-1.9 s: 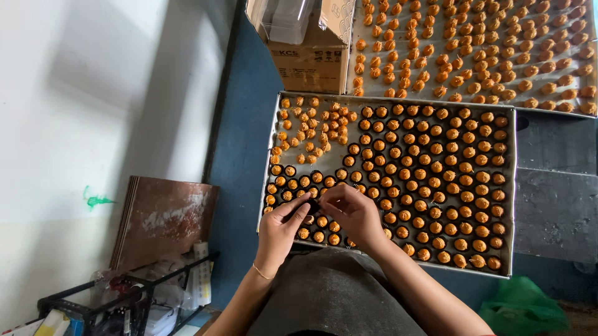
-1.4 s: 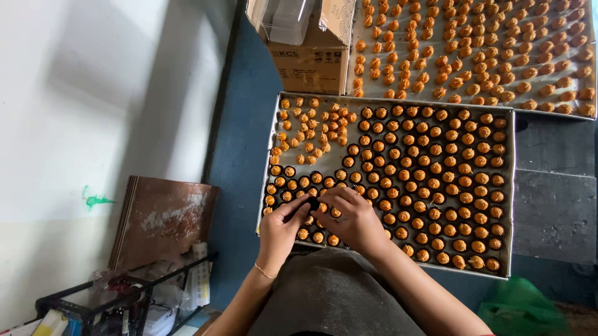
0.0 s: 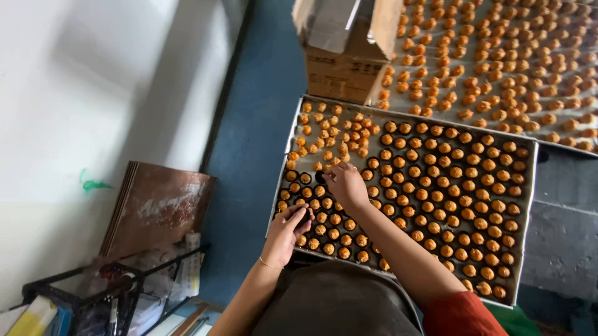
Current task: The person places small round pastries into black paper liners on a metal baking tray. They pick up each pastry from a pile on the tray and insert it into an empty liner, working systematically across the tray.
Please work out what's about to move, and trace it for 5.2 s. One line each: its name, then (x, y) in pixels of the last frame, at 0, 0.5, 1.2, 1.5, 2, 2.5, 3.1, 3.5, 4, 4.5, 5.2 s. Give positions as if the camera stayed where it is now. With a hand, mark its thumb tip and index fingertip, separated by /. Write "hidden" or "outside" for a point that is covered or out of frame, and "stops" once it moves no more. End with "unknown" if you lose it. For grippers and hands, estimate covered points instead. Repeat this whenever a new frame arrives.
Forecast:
stack of black paper liners: (304, 217) (294, 214) (295, 215) (298, 215) (296, 214) (322, 230) (316, 227) (329, 234) (333, 237) (336, 236) (328, 229)
left hand: (305, 209)/(308, 206) (294, 205)/(299, 201) (296, 206)/(300, 201) (302, 207)/(305, 202) (303, 211)/(302, 205) (337, 224)/(338, 211) (325, 220)/(327, 211) (349, 239)/(345, 217) (350, 241)/(347, 219) (348, 240)/(347, 219) (339, 230)/(337, 214)
right hand: (324, 176)/(328, 176) (326, 165)/(322, 161) (319, 171)/(319, 156) (324, 184)/(323, 172) (321, 198)/(318, 192) (338, 215)/(339, 212) (340, 223)/(338, 213) (348, 245)/(352, 235) (362, 246)/(364, 237) (366, 234)/(360, 229) (349, 232)/(350, 226)

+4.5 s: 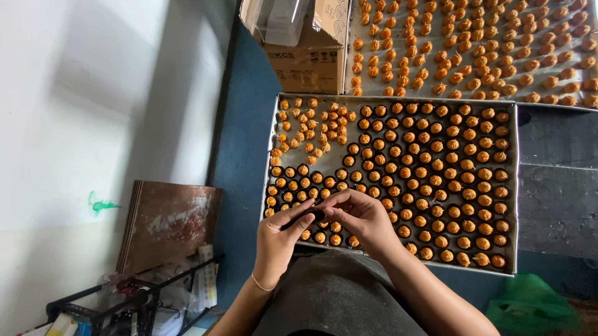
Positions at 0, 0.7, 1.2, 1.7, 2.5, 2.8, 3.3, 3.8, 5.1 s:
stack of black paper liners: (303, 217) (299, 214) (303, 217) (295, 211) (289, 206) (286, 205) (293, 204) (282, 206) (288, 211)
left hand: (314, 219)/(312, 201) (308, 212)/(307, 198) (301, 202)/(314, 203) (299, 201)/(304, 199) (295, 199)/(299, 194) (299, 201)/(298, 191) (310, 204)/(305, 191) (298, 203)/(293, 193) (287, 200)/(297, 193)
right hand: (328, 210)/(324, 208) (315, 212)/(315, 206) (310, 213)/(311, 211) (332, 166)/(335, 156) (324, 171)/(324, 160) (313, 191)/(310, 184) (337, 170)/(337, 167) (315, 163)/(316, 152) (325, 179)/(324, 164)

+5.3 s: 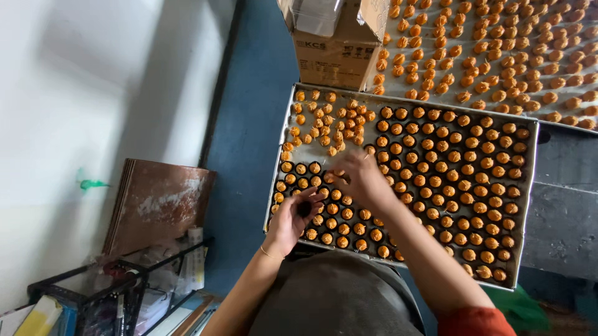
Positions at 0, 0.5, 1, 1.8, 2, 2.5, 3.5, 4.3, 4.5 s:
stack of black paper liners: (304, 209) (323, 219) (309, 222) (309, 226) (310, 227) (354, 237) (451, 256) (407, 240) (387, 239)
round golden pastry: (359, 140) (359, 140) (358, 138) (351, 156) stops
left hand: (299, 196)/(316, 189) (330, 217)/(335, 209) (310, 221)/(316, 211) (307, 228)/(312, 216) (318, 228)/(320, 216) (364, 234)/(367, 222) (461, 262)/(463, 245) (421, 245)/(415, 228) (400, 240)/(398, 225)
right hand: (331, 180)/(332, 170) (329, 215)/(334, 218) (357, 145)/(365, 134) (348, 165)/(353, 152) (358, 190)/(356, 189) (362, 238)/(365, 234) (470, 266)/(474, 261) (422, 244)/(416, 236) (401, 238)/(398, 231)

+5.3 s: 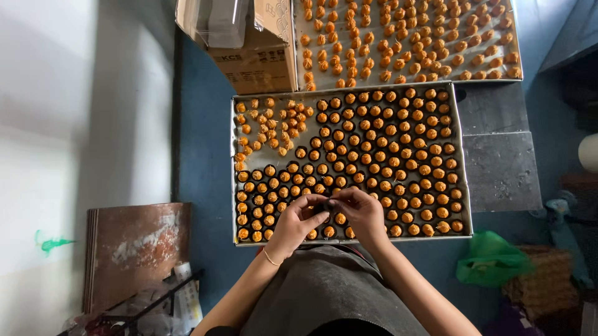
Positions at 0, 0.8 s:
stack of black paper liners: (318, 207) (280, 207)
black paper liner: (329, 203) (307, 138)
left hand: (328, 214)/(326, 200) (290, 202)/(293, 194)
right hand: (331, 202)/(334, 195) (309, 135)/(311, 134)

